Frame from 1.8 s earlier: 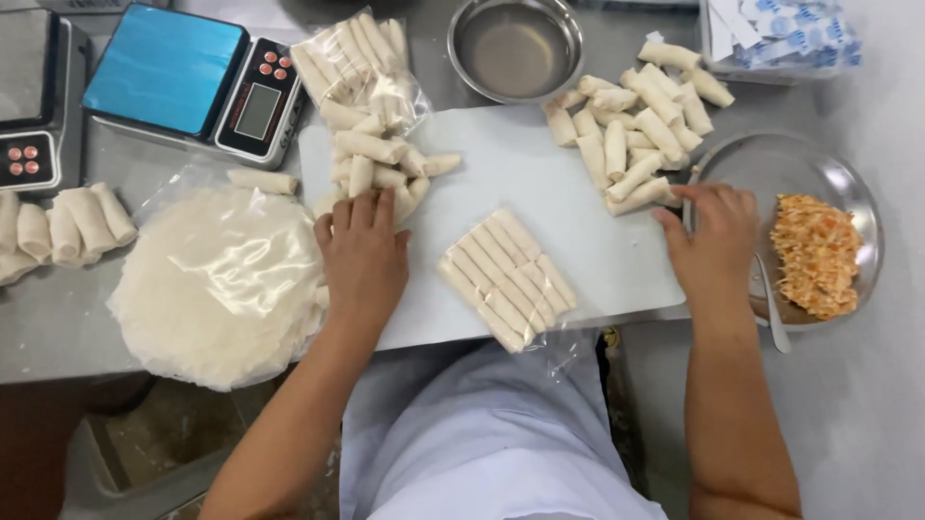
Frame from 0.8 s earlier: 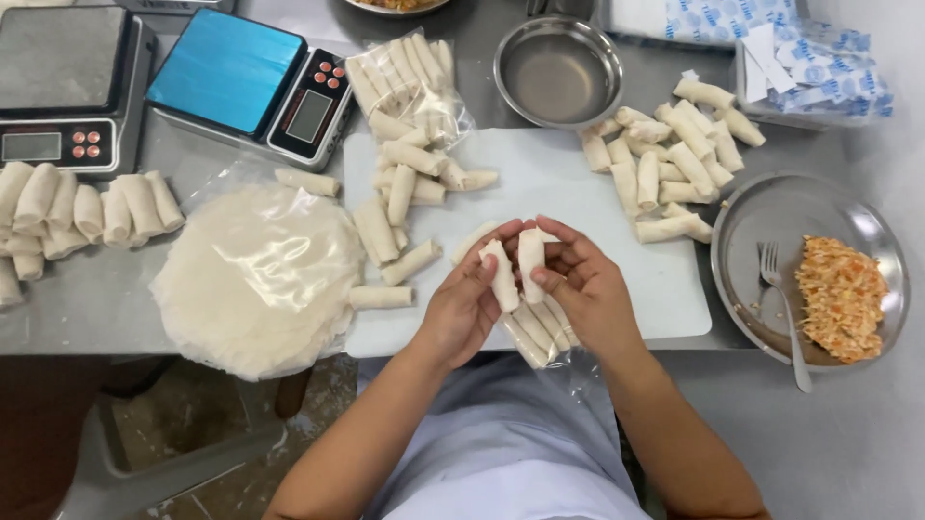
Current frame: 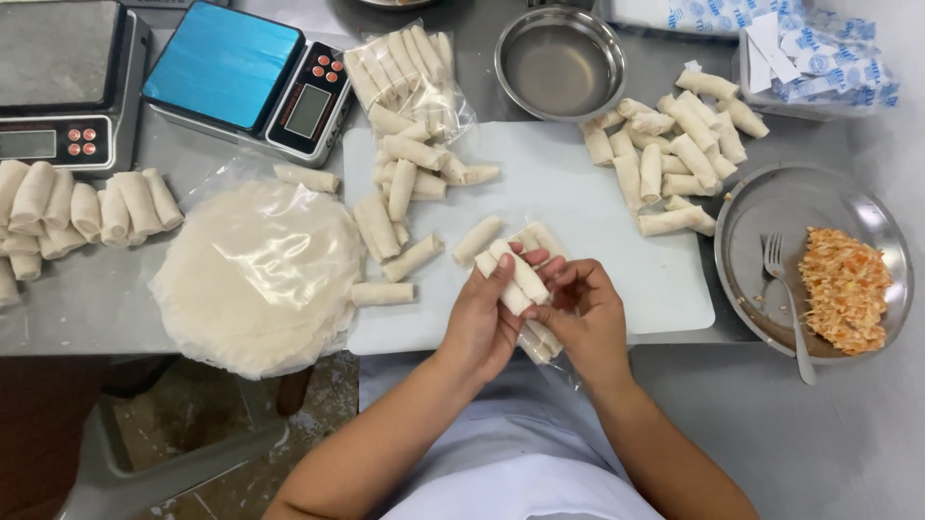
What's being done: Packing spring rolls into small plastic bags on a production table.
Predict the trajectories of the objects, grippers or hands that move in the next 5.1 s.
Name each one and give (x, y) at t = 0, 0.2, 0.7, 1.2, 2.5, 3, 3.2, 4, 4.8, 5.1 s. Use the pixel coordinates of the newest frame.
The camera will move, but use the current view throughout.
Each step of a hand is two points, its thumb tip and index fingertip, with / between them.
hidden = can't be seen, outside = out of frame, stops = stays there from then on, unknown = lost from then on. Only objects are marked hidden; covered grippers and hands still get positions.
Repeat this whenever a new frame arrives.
clear plastic bag: (263, 246) (263, 246) (263, 246) (263, 246) (263, 246) (263, 246) (262, 238) (271, 224) (392, 210) (448, 223)
bunch of spring rolls: (512, 277) (512, 280) (501, 265) (512, 273) (513, 270) (610, 241) (564, 230) (427, 269) (437, 244) (448, 228)
left hand: (507, 255)/(521, 249) (511, 259)/(523, 249) (506, 247)/(512, 225) (511, 251)/(519, 230) (527, 263)/(498, 221) (328, 301)/(318, 271) (300, 281)/(308, 268) (339, 274)/(349, 258) (423, 303)/(446, 249) (504, 343)/(527, 308)
right hand: (516, 314)/(557, 286) (515, 313)/(553, 285) (638, 193)/(650, 160) (597, 197)/(644, 151) (565, 275)/(565, 243) (619, 267)/(644, 207) (568, 261)/(595, 192) (433, 299)/(445, 228) (445, 279)/(465, 221) (452, 268)/(490, 190)

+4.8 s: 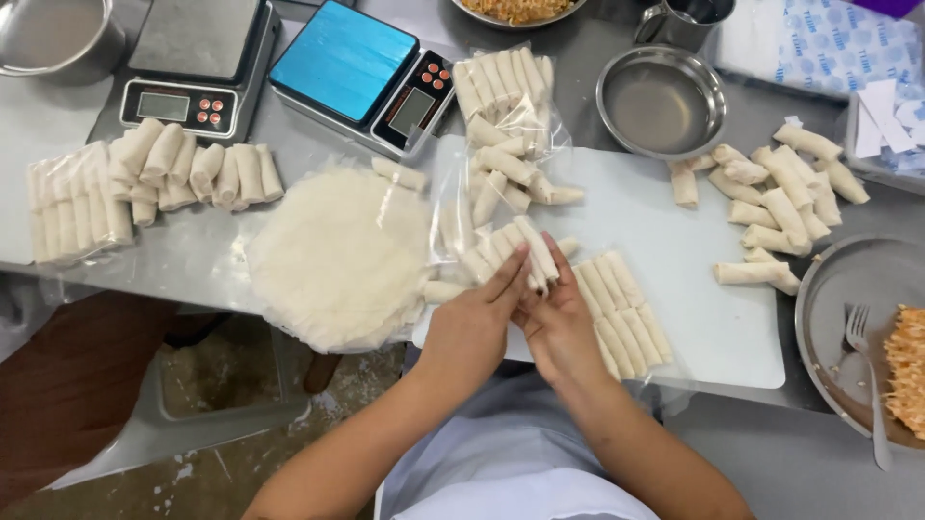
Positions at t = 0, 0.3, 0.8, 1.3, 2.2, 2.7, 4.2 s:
clear plastic bag: (484, 217) (534, 238) (533, 385) (393, 322) (553, 362) (568, 368) (625, 309)
bunch of spring rolls: (512, 256) (532, 243) (484, 374) (360, 344) (516, 368) (534, 377) (599, 300)
single spring roll: (564, 248) (564, 248) (564, 248) (551, 264) (568, 335) (541, 327) (620, 260)
left hand: (496, 311)/(528, 263) (566, 365)/(597, 334) (449, 352)/(479, 337) (300, 326)/(337, 283) (467, 313)/(532, 296) (486, 313)/(557, 318) (569, 297)/(577, 243)
right hand: (515, 291)/(542, 238) (531, 282)/(578, 213) (553, 382)/(485, 326) (563, 269)/(560, 258) (579, 369)/(555, 318) (594, 357)/(568, 332) (613, 341)/(622, 329)

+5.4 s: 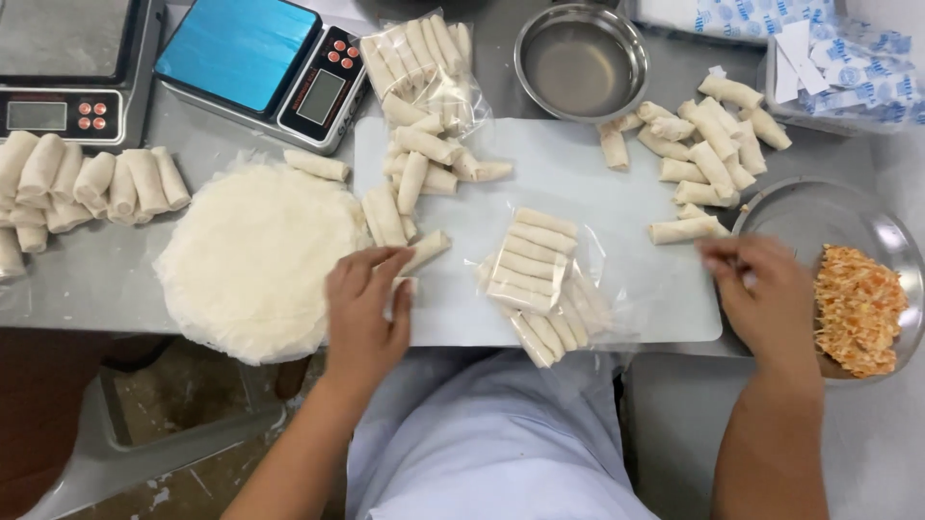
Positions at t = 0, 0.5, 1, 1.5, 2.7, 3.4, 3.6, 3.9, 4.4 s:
bunch of spring rolls: hidden (341, 275) (210, 311) (323, 279) (362, 294) (372, 292) (355, 272) (374, 269) (350, 281)
left hand: (404, 280)/(411, 251) (340, 280)/(347, 247) (176, 301)/(202, 270) (290, 278)/(306, 241) (370, 283)/(353, 259) (381, 279)/(356, 245) (361, 261)/(334, 233) (386, 271)/(345, 234) (349, 275)/(325, 243)
right hand: (717, 263)/(703, 248) (740, 196)/(749, 170) (378, 269)/(368, 227) (348, 271)/(349, 229) (439, 268)/(440, 243) (422, 179)/(418, 127) (419, 211)/(421, 182) (404, 284)/(401, 234) (433, 197)/(434, 164)

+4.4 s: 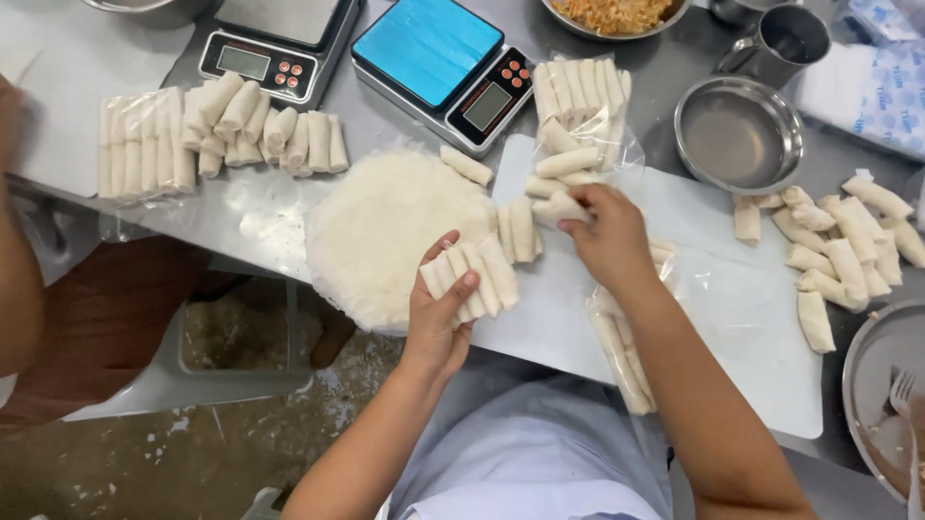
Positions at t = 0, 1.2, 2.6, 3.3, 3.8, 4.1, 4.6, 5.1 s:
clear plastic bag: (671, 274) (647, 283) (716, 325) (716, 326) (727, 330) (725, 337) (728, 341) (739, 372)
bunch of spring rolls: hidden (648, 281) (695, 299) (695, 299) (695, 299) (702, 303) (704, 305) (716, 338)
single spring roll: hidden (664, 241) (742, 298) (742, 298) (742, 298) (749, 302) (753, 310) (766, 335)
bunch of spring rolls: (470, 279) outside (831, 459) (723, 500) (728, 434) (722, 449) (722, 406) (750, 422)
left hand: (476, 273)/(453, 238) (642, 308)/(635, 254) (708, 402)/(730, 402) (721, 402)/(714, 406) (733, 400)/(730, 403) (714, 440)/(726, 433) (715, 442)/(719, 437) (743, 477)/(745, 468)
right hand: (559, 224)/(570, 194) (904, 423)/outside (809, 497)/(884, 444) outside/(712, 439) (719, 457)/(739, 425) (704, 469)/(738, 433) (730, 442)/(746, 408) (745, 452)/(787, 439)

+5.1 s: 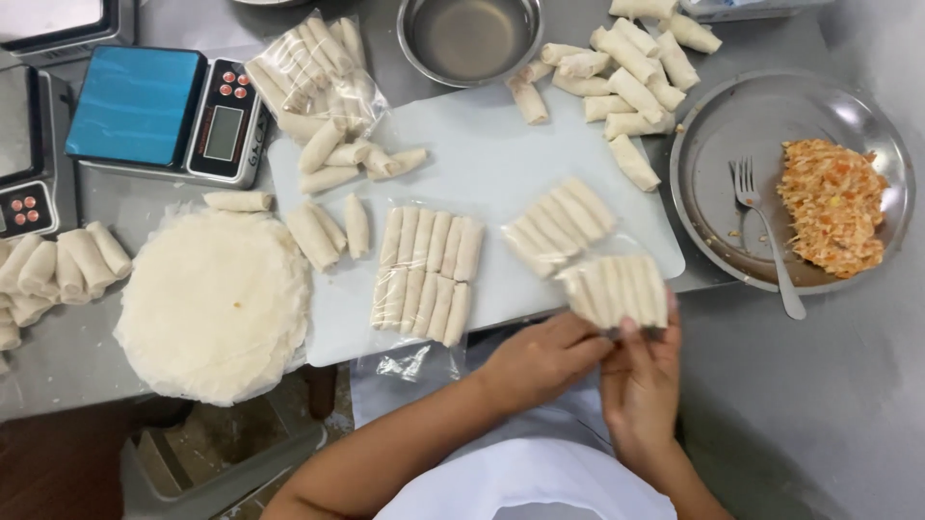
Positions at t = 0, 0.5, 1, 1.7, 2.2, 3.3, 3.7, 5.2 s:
clear plastic bag: (581, 253) (574, 249) (572, 248) (566, 250) (563, 249) (541, 257) stops
bunch of spring rolls: (616, 292) (588, 272) (584, 272) (577, 273) (575, 270) (551, 281) stops
bunch of spring rolls: hidden hidden hidden hidden hidden (384, 231) (357, 258) (376, 273)
left hand: (610, 353)/(614, 342) (613, 355)/(626, 348) (590, 349)/(613, 340) (582, 355)/(611, 343) (582, 355)/(613, 346) (362, 225)/(362, 179) (362, 244)/(362, 219) (375, 263)/(384, 235)
right hand: (629, 319)/(665, 285) (598, 319)/(645, 257) (614, 294)/(650, 276) (581, 304)/(628, 242) (628, 285)/(641, 291) (405, 245)/(407, 193) (389, 273)/(383, 251) (764, 273)/(767, 264)

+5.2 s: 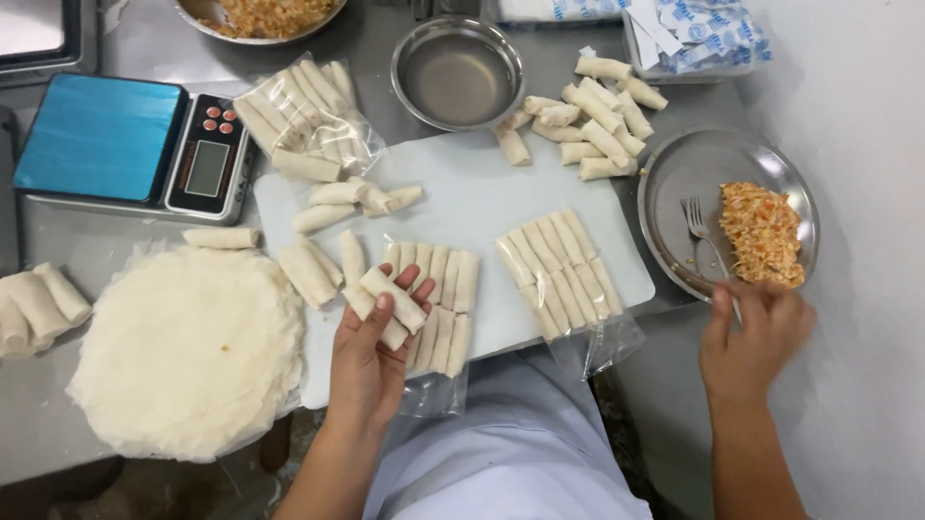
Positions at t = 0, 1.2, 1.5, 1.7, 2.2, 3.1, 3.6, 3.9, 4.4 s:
bunch of spring rolls: (384, 305) (379, 290) (422, 288) (432, 286) (410, 294) (379, 307) (410, 297) (405, 299) (405, 306)
left hand: (387, 295)/(389, 268) (391, 284)/(381, 254) (436, 281)/(431, 251) (437, 281)/(428, 253) (428, 291)/(412, 259) (396, 291)/(387, 272) (410, 294)/(400, 265) stops
right hand: (724, 291)/(722, 284) (485, 228)/(491, 202) (483, 249)/(487, 231) (462, 282)/(482, 265) (445, 305)/(452, 259) (443, 251)/(449, 224) (444, 287)/(457, 249) (430, 298)/(438, 263) (438, 296)/(438, 262)

